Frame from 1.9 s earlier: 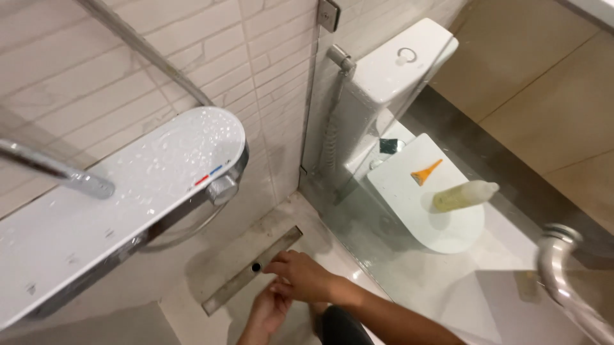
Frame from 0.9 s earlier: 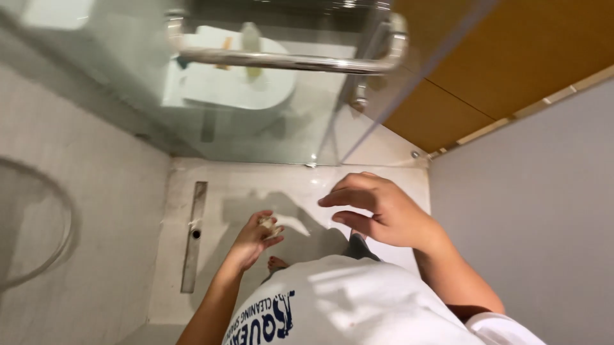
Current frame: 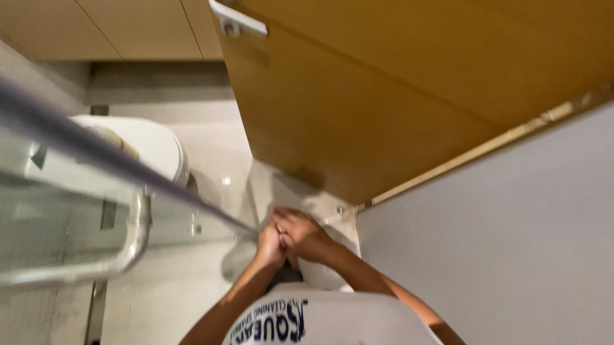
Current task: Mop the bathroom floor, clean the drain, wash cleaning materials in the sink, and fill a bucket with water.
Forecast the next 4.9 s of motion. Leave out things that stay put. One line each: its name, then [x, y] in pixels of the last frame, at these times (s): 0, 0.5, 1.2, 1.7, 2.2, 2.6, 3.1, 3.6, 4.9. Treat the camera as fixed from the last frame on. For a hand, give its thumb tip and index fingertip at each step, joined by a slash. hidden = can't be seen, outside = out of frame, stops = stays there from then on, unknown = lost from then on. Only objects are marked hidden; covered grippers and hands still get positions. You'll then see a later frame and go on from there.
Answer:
crumpled beige wad of debris: [184, 225] [230, 146] [124, 25] outside outside outside outside stops
left hand: [275, 211]/[290, 219] [231, 145]/[237, 143] [113, 27]/[110, 24] outside outside outside outside outside unknown
right hand: [283, 231]/[274, 208] [232, 135]/[211, 120] outside outside outside outside outside outside outside

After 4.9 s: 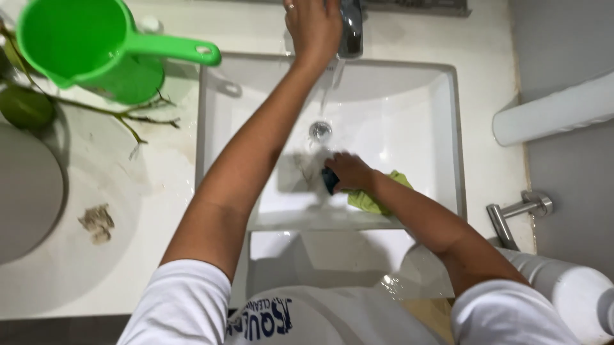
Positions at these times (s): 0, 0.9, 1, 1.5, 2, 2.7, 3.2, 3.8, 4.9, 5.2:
dark green square scouring pad: [330, 179] [323, 90] [325, 90] [329, 73] [391, 24] outside outside outside outside outside
right hand: [337, 190]/[327, 165] [324, 82]/[320, 81] [327, 80]/[320, 81] [338, 68]/[332, 65] [401, 13]/[406, 7] outside outside outside outside outside

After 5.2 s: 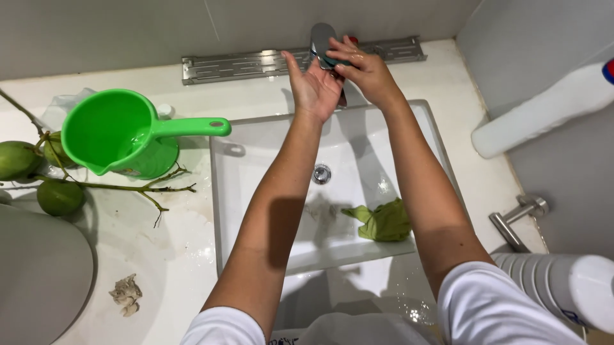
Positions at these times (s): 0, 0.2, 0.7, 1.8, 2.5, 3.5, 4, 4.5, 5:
dark green square scouring pad: [335, 60] [325, 30] [350, 206] stops
left hand: [280, 54]/[332, 40] [281, 53]/[334, 42] [292, 22]/[334, 33] [304, 69]/[333, 76] [328, 124]/[328, 120] [335, 46]/[320, 23] [335, 55]/[313, 33] [317, 40]/[317, 28] [328, 51]/[316, 17]
right hand: [336, 63]/[328, 47] [326, 41]/[320, 25] [338, 143]/[333, 140] [375, 61]/[363, 60] [335, 121]/[325, 116] [363, 94]/[351, 97] [381, 85]/[372, 81] [360, 105]/[345, 102] [397, 31]/[379, 32]

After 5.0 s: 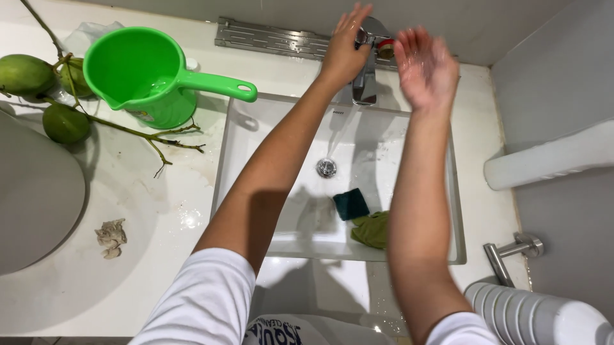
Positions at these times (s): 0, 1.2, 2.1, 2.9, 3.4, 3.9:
chrome faucet lever: [374, 31] [374, 31] [370, 27] [364, 47] [369, 39] hidden
left hand: [366, 45]/[362, 8] [343, 104]/[351, 113] [368, 38]/[368, 10] [350, 143]/[347, 134] [173, 236]/[177, 211] unknown
right hand: [439, 41]/[421, 38] [360, 120]/[352, 119] unknown

